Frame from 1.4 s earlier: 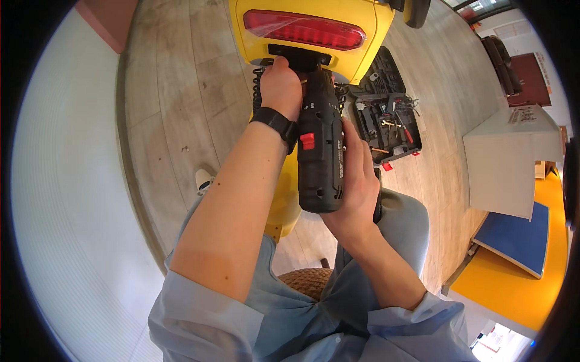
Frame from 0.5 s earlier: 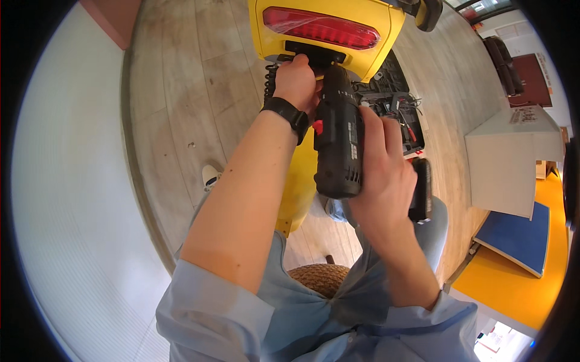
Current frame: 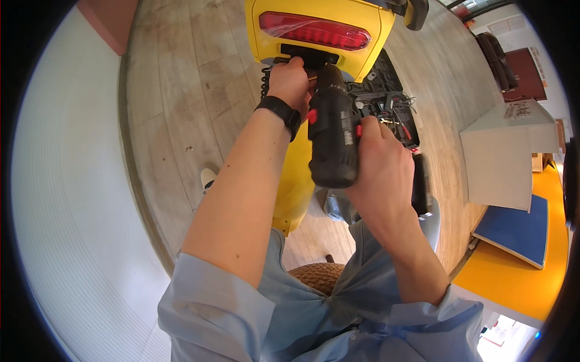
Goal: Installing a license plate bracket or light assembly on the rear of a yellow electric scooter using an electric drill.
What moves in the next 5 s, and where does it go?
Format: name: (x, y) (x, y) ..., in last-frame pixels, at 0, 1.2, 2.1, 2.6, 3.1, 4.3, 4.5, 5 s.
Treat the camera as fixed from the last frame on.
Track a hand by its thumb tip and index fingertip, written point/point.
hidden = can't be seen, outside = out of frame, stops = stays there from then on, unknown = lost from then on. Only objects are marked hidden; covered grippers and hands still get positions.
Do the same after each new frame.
black cordless drill: (334, 131) (332, 141) (452, 145) (452, 145) (460, 148) (460, 179) (465, 187) (473, 174)
black license plate bracket: (310, 55) (307, 56) (311, 56) (310, 57) (309, 64) (307, 71) stops
left hand: (300, 56)/(308, 59) (299, 57)/(305, 58) (305, 53)/(314, 57) (303, 53)/(313, 62) (288, 58)/(306, 80) (310, 154)/(304, 152) (322, 154)/(319, 154) (353, 151)/(350, 144)
right hand: (351, 153)/(366, 140) (337, 158)/(361, 117) (458, 165)/(440, 136) (457, 167)/(435, 136) (461, 160)/(443, 139) (469, 189)/(457, 178) (462, 191)/(449, 180) (467, 183)/(460, 156)

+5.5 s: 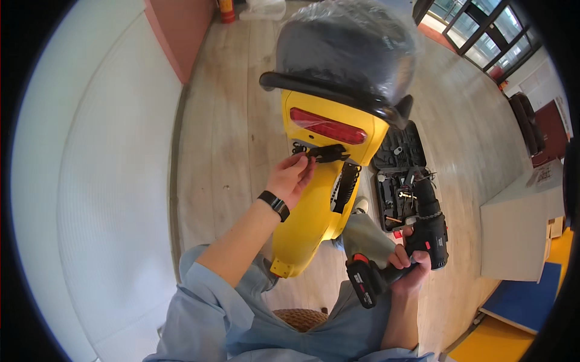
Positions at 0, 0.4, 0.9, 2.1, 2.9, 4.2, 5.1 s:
black cordless drill: (429, 237) (429, 227) (427, 233) (374, 244) (357, 247) (362, 236) (323, 218)
left hand: (303, 159)/(303, 157) (310, 160)/(309, 156) (314, 155)/(313, 153) (305, 143)/(299, 136) (305, 145)/(297, 138) (308, 142)/(306, 136) (308, 144)/(307, 140)
right hand: (418, 255)/(415, 227) (417, 251)/(415, 220) (414, 253)/(413, 223) (354, 254)/(380, 237) (343, 257)/(369, 245) (341, 255)/(349, 237) (315, 228)/(327, 213)

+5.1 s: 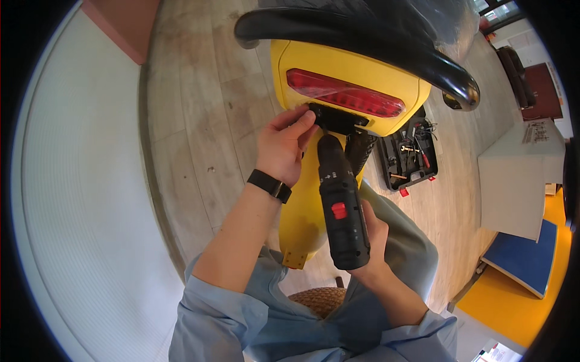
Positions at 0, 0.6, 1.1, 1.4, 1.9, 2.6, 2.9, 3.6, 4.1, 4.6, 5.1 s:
black cordless drill: (343, 210) (321, 206) (321, 206) (309, 204) (312, 205) (324, 214) (313, 208) (316, 202) (315, 202) (329, 201) (324, 197)
right hand: (335, 225)/(347, 203) (316, 226)/(335, 196) (314, 226)/(333, 196) (308, 224)/(332, 196) (317, 224)/(338, 196) (321, 227)/(335, 211) (310, 227)/(330, 202) (307, 221)/(334, 194) (322, 216)/(340, 195) (315, 220)/(331, 200) (279, 215)/(290, 203)

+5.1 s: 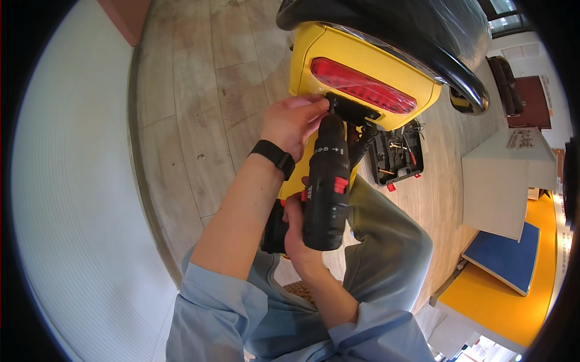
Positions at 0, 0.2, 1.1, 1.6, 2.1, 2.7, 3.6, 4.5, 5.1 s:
black cordless drill: (327, 186) (307, 184) (306, 189) (310, 186) (307, 183) (301, 180) (311, 182) (356, 202) (351, 199)
left hand: (325, 104)/(321, 98) (323, 103)/(320, 99) (317, 105)/(317, 99) (316, 107)/(311, 98) (316, 108)/(308, 100) (313, 109)/(308, 102) (315, 106)/(306, 98) (367, 151)/(376, 159) (369, 157)/(371, 161)
right hand: (282, 203)/(292, 190) (270, 197)/(283, 187) (266, 197)/(276, 189) (271, 192)/(279, 185) (268, 190)/(283, 182) (267, 190)/(288, 174) (322, 206)/(338, 184) (363, 216)/(381, 193) (356, 216)/(374, 192)

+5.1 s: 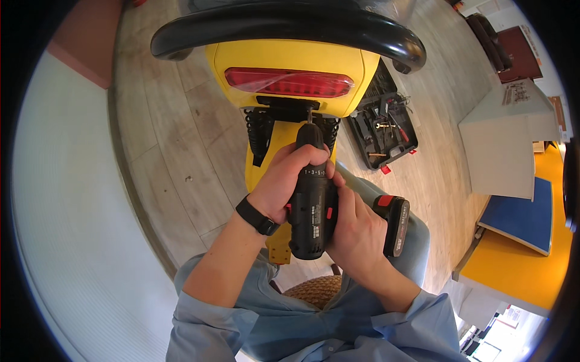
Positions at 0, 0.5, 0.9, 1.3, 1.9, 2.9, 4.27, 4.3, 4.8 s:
black cordless drill: (313, 201) (311, 200) (311, 200) (309, 199) (314, 200) (309, 198) (310, 197) (310, 197) (345, 245)
left hand: (320, 153)/(326, 156) (317, 154)/(324, 156) (318, 152)/(325, 153) (319, 152)/(324, 157) (311, 150)/(326, 151) (312, 154)/(326, 141) (296, 125)/(322, 133) (290, 119)/(317, 131) (285, 110)/(283, 128)
right hand: (326, 216)/(340, 188) (323, 218)/(337, 186) (337, 213)/(343, 193) (319, 216)/(332, 191) (348, 209)/(351, 194) (342, 215)/(346, 190) (345, 217)/(350, 190) (345, 218)/(350, 191) (363, 268)/(365, 227)

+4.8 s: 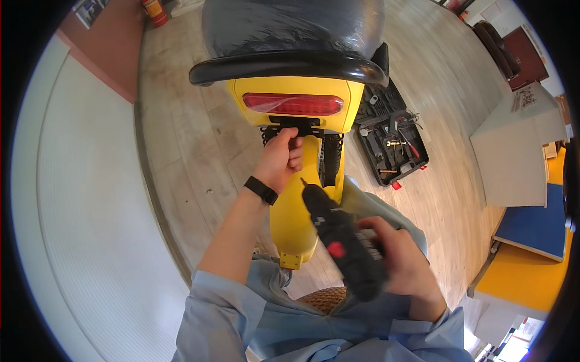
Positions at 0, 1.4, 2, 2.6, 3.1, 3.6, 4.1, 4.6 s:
black cordless drill: (346, 244) (432, 203) (431, 198) (436, 178) (428, 178) (446, 194) (432, 180) (435, 182)
left hand: (298, 127)/(296, 143) (258, 133)/(269, 144) (342, 209)/(338, 205) (347, 251)/(346, 251) (369, 255)/(370, 254) (348, 237)/(329, 232) (311, 300)/(306, 297) outside
right hand: (363, 267)/(365, 229) (435, 200)/(421, 189) (440, 197)/(426, 185) (458, 189)/(435, 173) (458, 191)/(429, 173) (459, 188)/(442, 176) (433, 180)/(424, 172) (439, 180)/(430, 172)

